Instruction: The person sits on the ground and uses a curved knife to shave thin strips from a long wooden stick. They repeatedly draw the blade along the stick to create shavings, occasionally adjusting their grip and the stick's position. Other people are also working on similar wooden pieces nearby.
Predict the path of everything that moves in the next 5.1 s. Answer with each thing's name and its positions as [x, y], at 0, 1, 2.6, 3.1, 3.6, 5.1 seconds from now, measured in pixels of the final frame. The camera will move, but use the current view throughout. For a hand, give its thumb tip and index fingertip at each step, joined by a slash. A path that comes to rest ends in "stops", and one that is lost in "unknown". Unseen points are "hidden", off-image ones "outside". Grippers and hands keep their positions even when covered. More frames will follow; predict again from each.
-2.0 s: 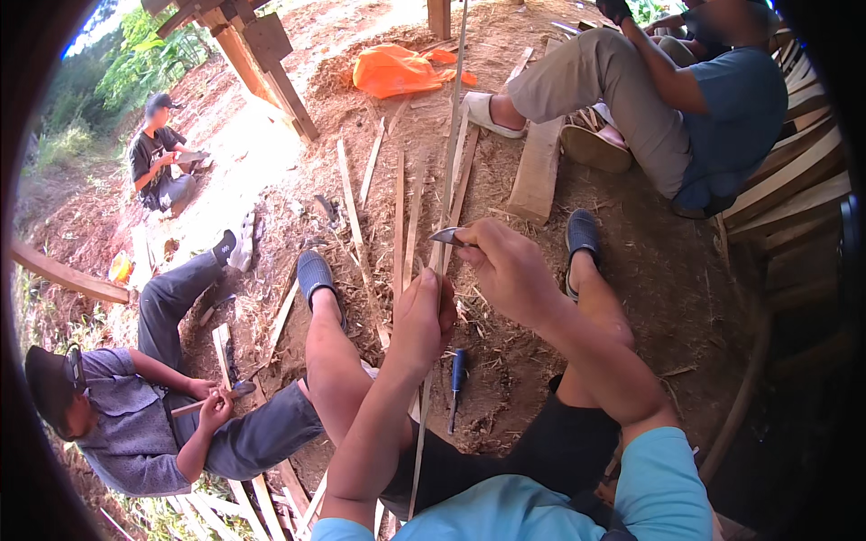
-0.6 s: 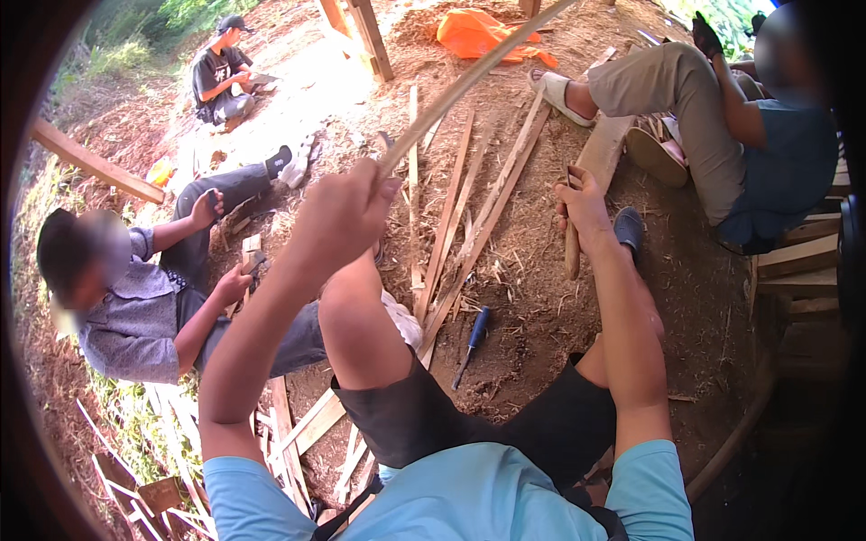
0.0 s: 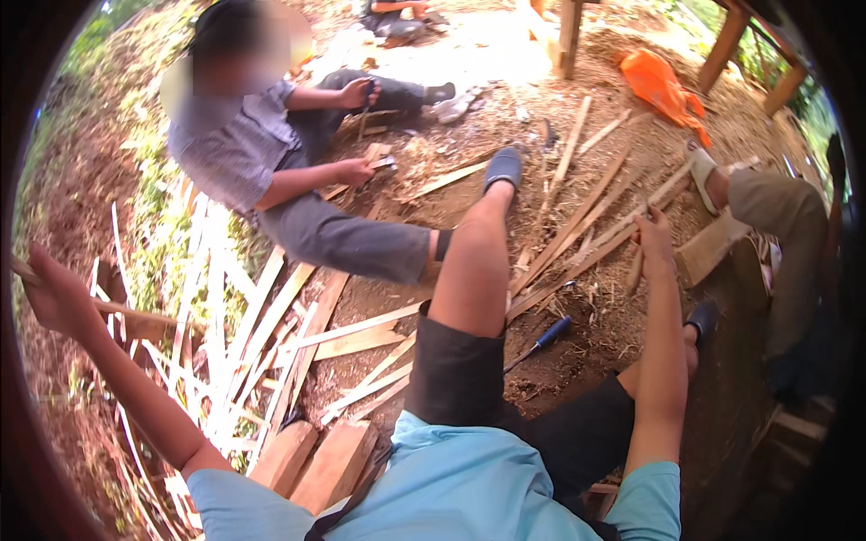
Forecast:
curved knife with wooden handle: [640, 254] [697, 300] hidden hidden [681, 302] [708, 244]
long thin wooden strip: [54, 284] [232, 388] [232, 388] [232, 388] hidden hidden
flat pale wooden strip: [287, 372] [272, 370] [276, 322] [233, 245] [590, 300] [643, 274]
left hand: [64, 250]/[67, 258] [289, 359]/[288, 364] [324, 312]/[322, 311] [295, 216]/[286, 224] [654, 251]/[638, 288] [674, 211]/[680, 239]
right hand: [637, 216]/[641, 210] [690, 253]/[694, 242] [670, 248]/[673, 240] [673, 269]/[675, 258] [692, 261]/[700, 245] [700, 260]/[716, 239]

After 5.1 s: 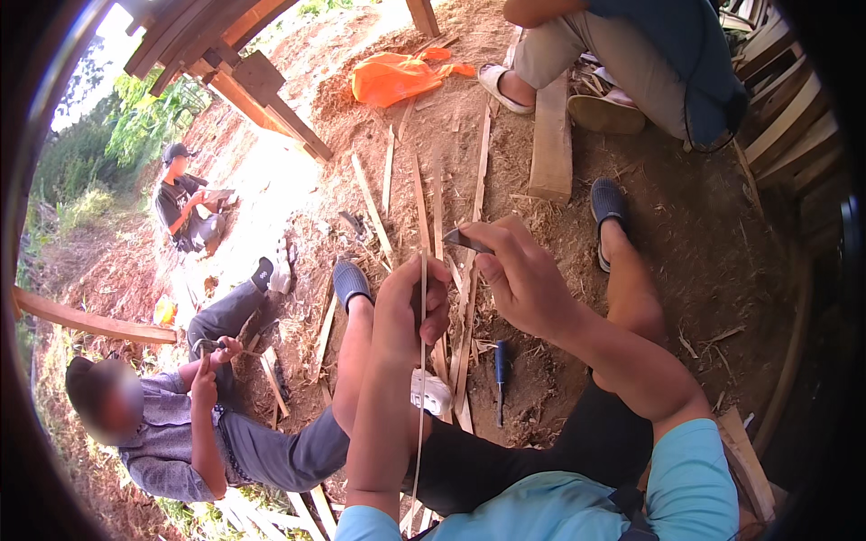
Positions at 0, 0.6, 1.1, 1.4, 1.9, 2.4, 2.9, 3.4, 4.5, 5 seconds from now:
curved knife with wooden handle: [470, 242] [456, 260] [462, 260] [479, 184] [456, 267] [466, 267] [484, 256] [462, 274] [457, 280] [493, 210]
flat pale wooden strip: [422, 372] [451, 376] [469, 380] [485, 380] [456, 381] [464, 386] [455, 379] [457, 380] [454, 387] [474, 386]
left hand: [412, 257]/[442, 272] [424, 255]/[445, 274] [433, 265]/[457, 279] [473, 264]/[493, 286] [425, 258]/[446, 274] [435, 263]/[456, 279] [433, 263]/[457, 280] [436, 269]/[455, 278] [420, 264]/[450, 277] [445, 271]/[469, 289]
right hand: [481, 261]/[469, 229] [479, 280]/[466, 256] [486, 279]/[470, 254] [498, 201]/[494, 185] [475, 277]/[466, 262] [485, 278]/[472, 258] [497, 268]/[490, 249] [480, 286]/[468, 267] [476, 288]/[462, 270] [499, 231]/[497, 209]

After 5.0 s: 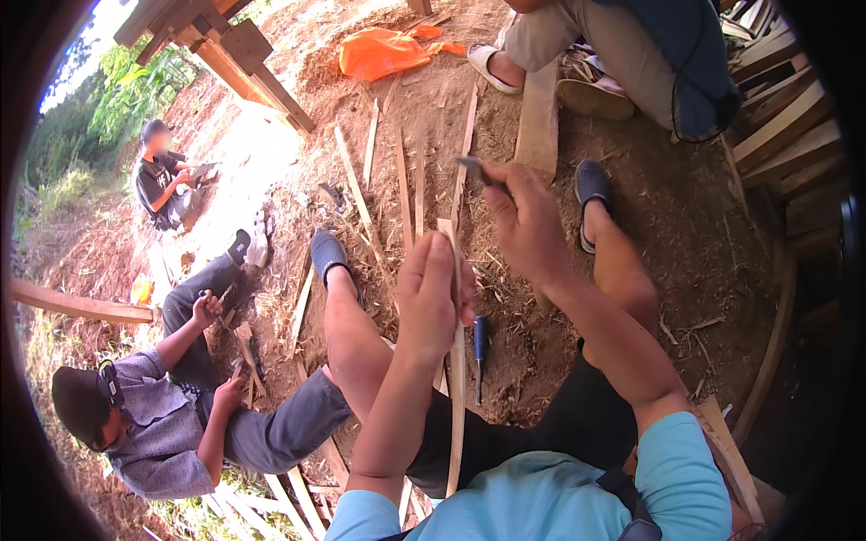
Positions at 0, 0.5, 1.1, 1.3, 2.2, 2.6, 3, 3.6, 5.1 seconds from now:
curved knife with wooden handle: [480, 173] [442, 244] [450, 224] [444, 221] [447, 241] [510, 146] [464, 241] [482, 171] [456, 241]
flat pale wooden strip: [459, 354] [438, 351] [448, 352] [443, 354] [445, 352] [488, 367] [448, 350] [467, 364] [430, 361]
left hand: [430, 232]/[454, 252] [404, 225]/[426, 243] [419, 230]/[440, 243] [417, 227]/[442, 240] [415, 229]/[442, 242] [498, 258]/[510, 284] [436, 234]/[459, 244] [470, 251]/[483, 270] [408, 226]/[433, 250]
right hand: [486, 195]/[485, 172] [460, 255]/[447, 238] [465, 237]/[455, 220] [465, 221]/[461, 204] [469, 251]/[455, 231] [514, 171]/[512, 154] [485, 252]/[471, 232] [495, 185]/[492, 167] [473, 251]/[466, 233]

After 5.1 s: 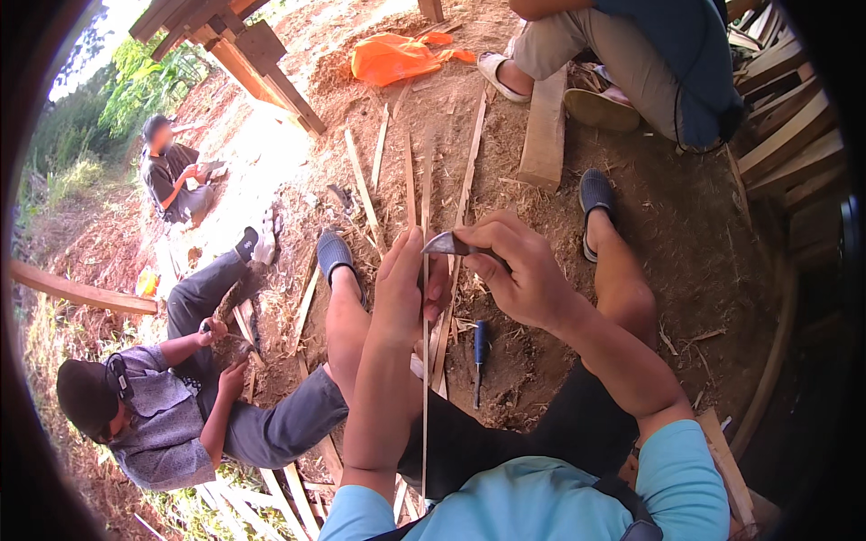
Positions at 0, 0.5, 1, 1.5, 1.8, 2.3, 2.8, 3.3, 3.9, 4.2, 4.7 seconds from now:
curved knife with wooden handle: [456, 243] [450, 243] [469, 236] [481, 229] [461, 242] [478, 227] [469, 255] [464, 263] [517, 201] [461, 255] [464, 247]
flat pale wooden strip: [426, 358] [432, 359] [417, 341] [410, 361] [411, 365] [425, 363] [428, 360] [431, 365] [425, 375] [421, 358] [432, 353]
left hand: [410, 228]/[433, 252] [415, 234]/[441, 259] [409, 236]/[428, 249] [391, 226]/[427, 251] [390, 233]/[438, 249] [428, 239]/[454, 249] [433, 240]/[452, 255] [436, 252]/[448, 265] [454, 266]/[465, 279] [426, 244]/[447, 257] [438, 246]/[450, 257]
right hand: [472, 254]/[465, 236] [468, 250]/[457, 233] [479, 251]/[474, 228] [484, 241]/[480, 215] [470, 252]/[464, 228] [482, 240]/[478, 215] [481, 266]/[472, 246] [477, 271]/[468, 250] [510, 214]/[515, 190] [468, 266]/[463, 244] [472, 259]/[468, 237]

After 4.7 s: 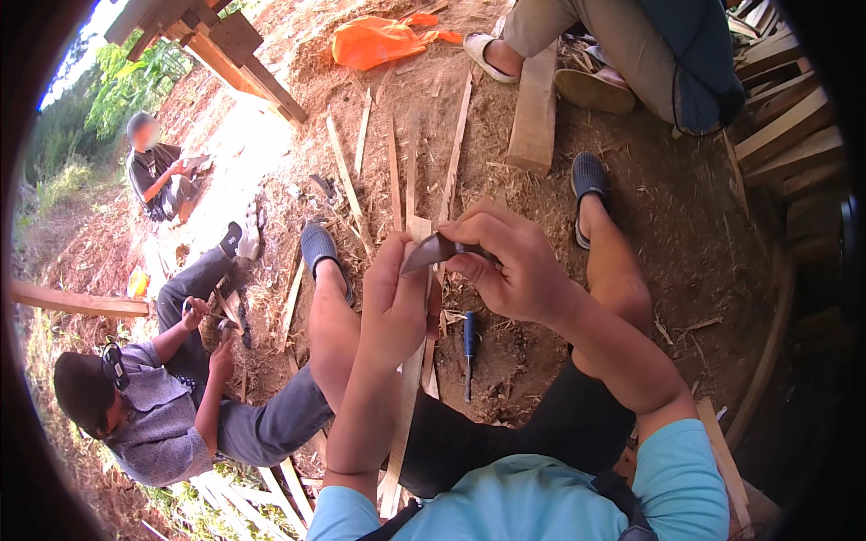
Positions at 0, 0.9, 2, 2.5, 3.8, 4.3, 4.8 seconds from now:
curved knife with wooden handle: [444, 248] [433, 261] [431, 255] [435, 232] [446, 236] [553, 138] [448, 241]
flat pale wooden strip: [413, 362] [404, 357] [401, 358] [412, 342] [406, 343] [438, 383] [395, 355]
left hand: [415, 246]/[430, 257] [395, 228]/[422, 245] [394, 230]/[416, 246] [400, 211]/[421, 232] [399, 214]/[425, 231] [470, 254]/[480, 272] [403, 229]/[418, 247]
right hand: [452, 260]/[448, 236] [444, 271]/[437, 246] [442, 269]/[438, 242] [445, 245]/[437, 218] [454, 248]/[445, 219] [526, 145]/[530, 129] [446, 254]/[444, 223]

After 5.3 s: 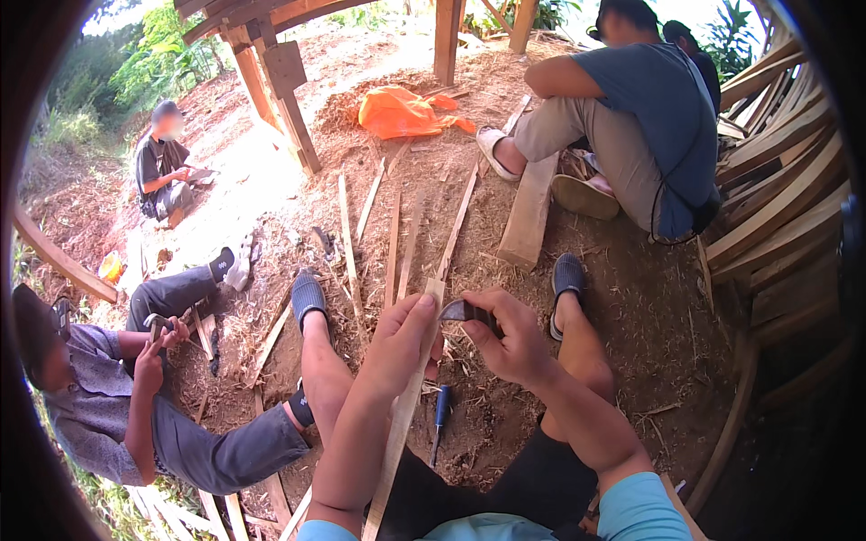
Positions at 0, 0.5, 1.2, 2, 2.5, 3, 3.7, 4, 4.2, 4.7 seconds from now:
left hand: [425, 294]/[442, 318] [437, 303]/[453, 326] [414, 300]/[430, 322] [400, 290]/[434, 312] [421, 302]/[433, 318] [422, 288]/[435, 311] [430, 289]/[448, 307] [425, 298]/[441, 312] stops

